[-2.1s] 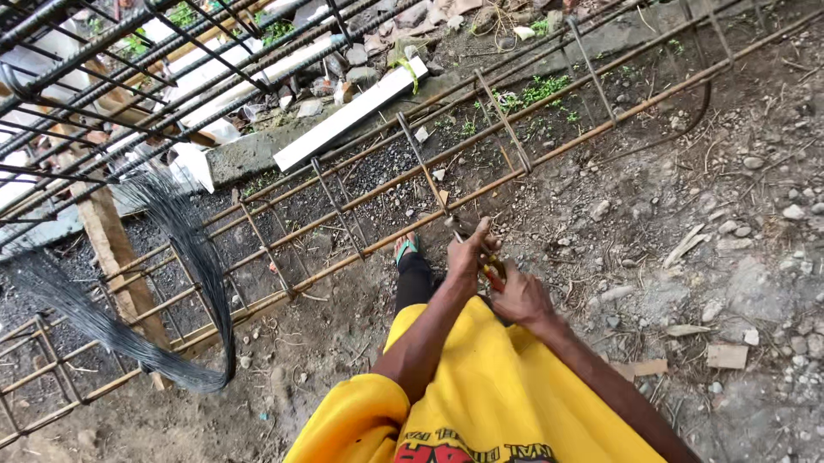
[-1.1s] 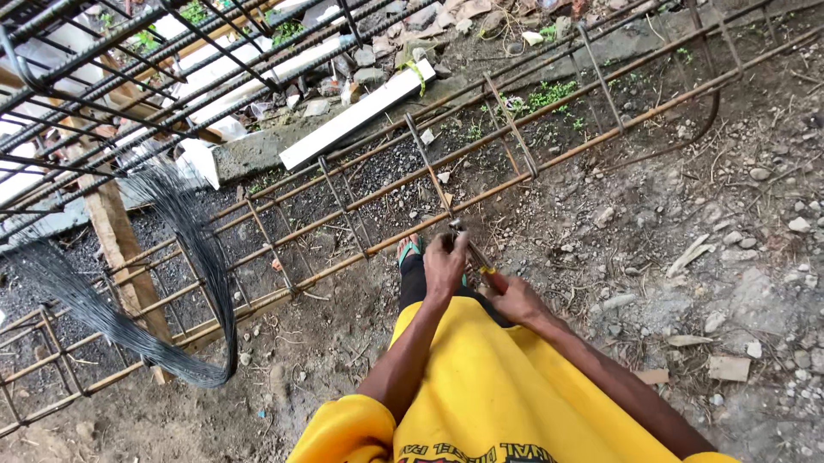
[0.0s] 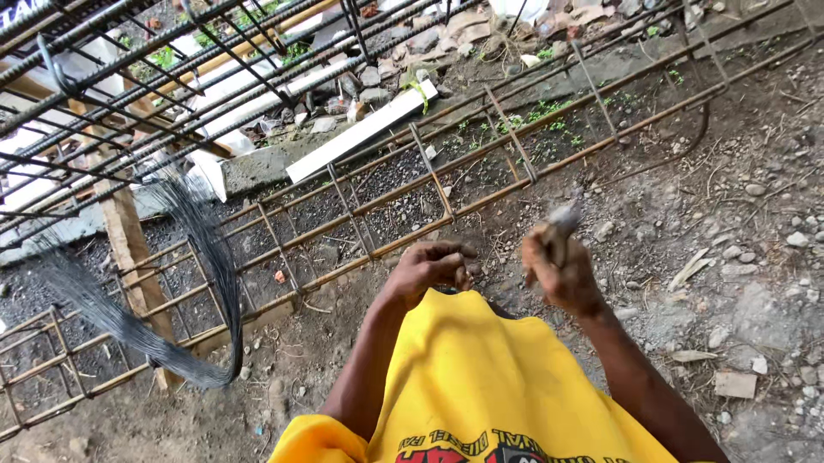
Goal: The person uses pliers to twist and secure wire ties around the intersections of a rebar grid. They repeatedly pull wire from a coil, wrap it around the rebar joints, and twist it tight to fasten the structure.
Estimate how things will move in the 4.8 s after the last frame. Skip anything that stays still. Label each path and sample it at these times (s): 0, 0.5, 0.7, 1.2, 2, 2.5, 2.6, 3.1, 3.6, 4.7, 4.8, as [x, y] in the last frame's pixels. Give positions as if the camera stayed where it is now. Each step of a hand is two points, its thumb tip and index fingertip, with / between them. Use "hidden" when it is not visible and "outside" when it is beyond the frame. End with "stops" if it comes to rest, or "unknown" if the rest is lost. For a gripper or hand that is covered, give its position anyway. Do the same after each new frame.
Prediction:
red-handled pliers: [559, 242] [499, 272] [500, 246] [514, 237] [469, 134] [447, 139] [450, 144] [452, 149] [453, 149] [455, 132] [470, 123]
left hand: [460, 257]/[473, 252] [467, 289]/[475, 277] [462, 266]/[470, 263] [458, 223]/[463, 217] [381, 134]/[383, 134] [415, 143]/[412, 148] [418, 139]/[414, 149] [400, 126]/[410, 131] [411, 125]/[410, 137] [345, 150]/[345, 140] [281, 188]/[277, 177]
right hand: [527, 242]/[523, 258] [481, 271]/[479, 272] [490, 249]/[490, 254] [482, 221]/[490, 243] [462, 136]/[468, 141] [436, 140]/[439, 137] [432, 140]/[442, 128] [432, 140]/[430, 147] [431, 141]/[431, 147] [451, 142]/[459, 145] [466, 137]/[472, 136]

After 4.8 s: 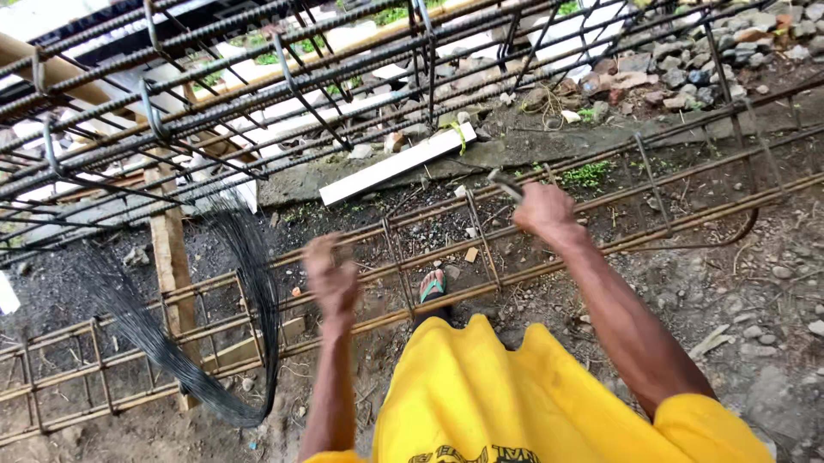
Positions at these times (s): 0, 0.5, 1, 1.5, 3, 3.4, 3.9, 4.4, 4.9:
red-handled pliers: [528, 203] [584, 280] [583, 304] [519, 312] [453, 305] [450, 305] [453, 309] [439, 319] [456, 305]
bent bundle of dark tie wire: [261, 415] [264, 398] [260, 410] [406, 302] stops
left hand: [342, 247]/[340, 236] [226, 346]/[176, 378] [229, 395]/[203, 395] [373, 327]/[359, 346] [402, 312]/[402, 312] [409, 314]/[409, 315] [400, 316]/[401, 318] [396, 317]/[399, 321] [415, 316]/[405, 316]
right hand: [524, 217]/[527, 214] [558, 258]/[562, 267] [559, 280]/[562, 297] [491, 303]/[496, 311] [425, 297]/[429, 303] [423, 295]/[426, 303] [423, 297]/[426, 305] [408, 309]/[409, 308] [426, 295]/[429, 296]

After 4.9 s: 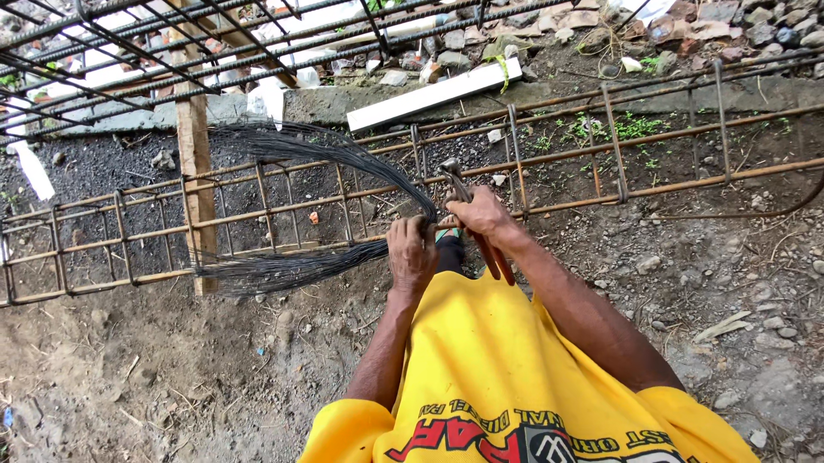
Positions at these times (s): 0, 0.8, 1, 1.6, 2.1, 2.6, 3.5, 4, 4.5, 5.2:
red-handled pliers: [478, 223] [472, 223] [470, 222] [470, 222] [464, 223] [461, 221] [460, 230] [565, 234] outside [637, 363]
left hand: [434, 226]/[424, 224] [419, 223]/[418, 226] [425, 226]/[421, 229] [421, 226]/[420, 228] [416, 224]/[415, 228] [411, 224]/[411, 225] [438, 229]/[422, 209] [438, 223]/[442, 199] [511, 244]/[491, 225] [541, 160]/[571, 161]
right hand: [448, 207]/[450, 210] [439, 205]/[443, 214] [442, 206]/[444, 213] [440, 206]/[442, 213] [434, 209]/[437, 215] [433, 212]/[436, 214] [428, 206]/[430, 213] [553, 200]/[547, 220] outside [614, 352]/[613, 342]

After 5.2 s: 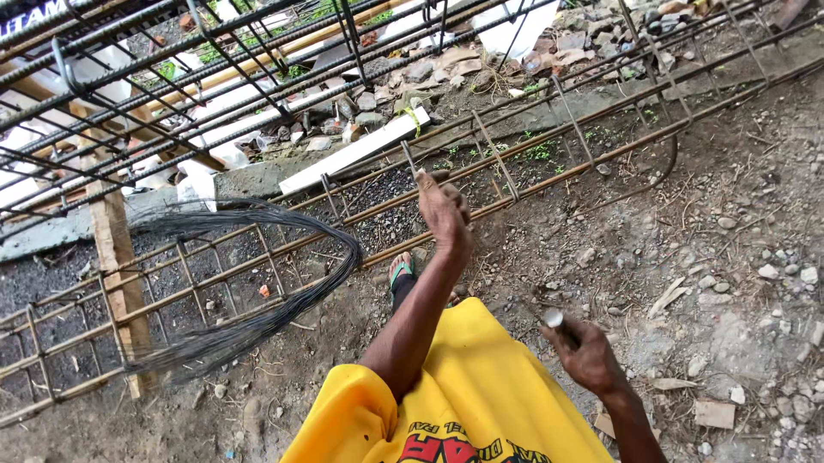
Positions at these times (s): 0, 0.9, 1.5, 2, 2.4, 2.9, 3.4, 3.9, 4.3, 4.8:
red-handled pliers: [566, 338] [559, 336] [556, 318] [547, 326] [514, 278] [484, 228] [455, 202] stops
single strand of tie wire: [505, 280] [518, 272] [518, 252] [489, 270] [481, 257] [450, 219] [427, 189] [422, 190] [426, 187] [430, 190]
left hand: [422, 176]/[450, 173] [475, 141]/[508, 124] [465, 97]/[504, 97] [457, 201]/[468, 195] [465, 232]/[468, 231] [411, 192]/[410, 200] [416, 180]/[417, 181] [410, 170]/[416, 177] [415, 178]/[419, 188] [422, 191]/[427, 188]
right hand: [544, 334]/[543, 325] [533, 327]/[538, 336] [520, 308]/[522, 300] [513, 323]/[524, 339] [488, 269]/[484, 270] [472, 223]/[471, 222] [440, 195]/[440, 199] [439, 202]/[439, 208] [437, 204]/[440, 210] [435, 192]/[438, 203]

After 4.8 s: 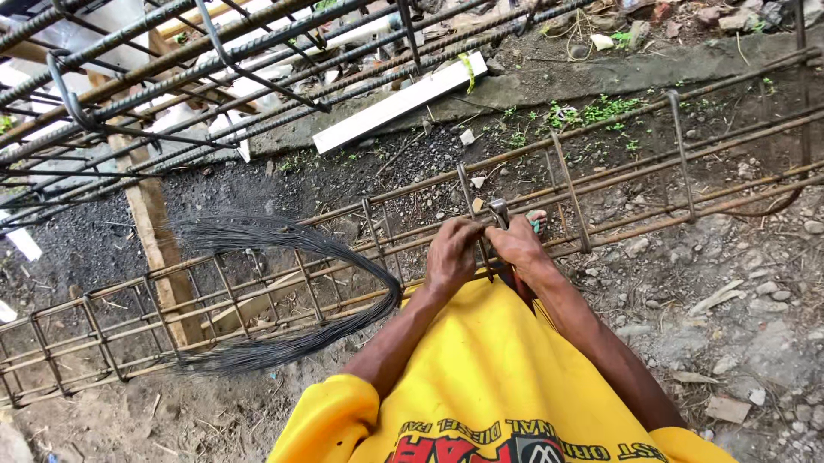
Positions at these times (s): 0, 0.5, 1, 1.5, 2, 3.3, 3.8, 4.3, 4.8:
red-handled pliers: [514, 250] [515, 254] [523, 255] [525, 255] [521, 246] [529, 201] [528, 263] [557, 231] [566, 210]
single strand of tie wire: [484, 228] [482, 219] [484, 217] [478, 218] [465, 223] hidden hidden hidden hidden
left hand: [475, 230]/[481, 227] [484, 217]/[463, 217] [482, 216]/[474, 228] [487, 220]/[476, 233] [467, 217]/[477, 217] [478, 231]/[477, 234] [475, 232]/[476, 233] [479, 243]/[474, 237] [465, 237]/[464, 238]
right hand: [490, 232]/[490, 240] [490, 230]/[496, 238] [489, 226]/[494, 225] [491, 226]/[495, 228] [480, 245]/[468, 218] [486, 210]/[493, 212] [466, 226]/[484, 238] [533, 255]/[536, 227] [568, 234]/[554, 223]

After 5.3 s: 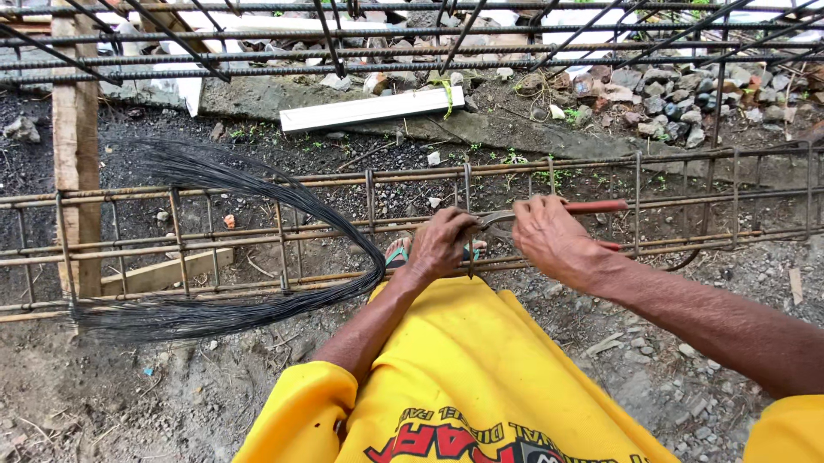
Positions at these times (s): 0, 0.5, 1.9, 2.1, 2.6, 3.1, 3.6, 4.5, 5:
red-handled pliers: [547, 221] [544, 234] [543, 269] [547, 269] [548, 243] [551, 248] [555, 254] [531, 338] [596, 275]
left hand: [471, 228]/[475, 227] [530, 234]/[524, 222] [536, 263]/[546, 253] [544, 254]/[553, 241] [540, 244]/[553, 225] [552, 251]/[535, 247] [557, 255]/[543, 244] [529, 285]/[531, 292] [495, 305]/[501, 306]
right hand: [537, 237]/[535, 224] [547, 250]/[550, 249] [543, 287]/[562, 304] [549, 278]/[564, 295] [576, 252]/[576, 216] [562, 263]/[579, 257] [572, 267]/[576, 259] [519, 314]/[497, 320] [613, 254]/[573, 232]

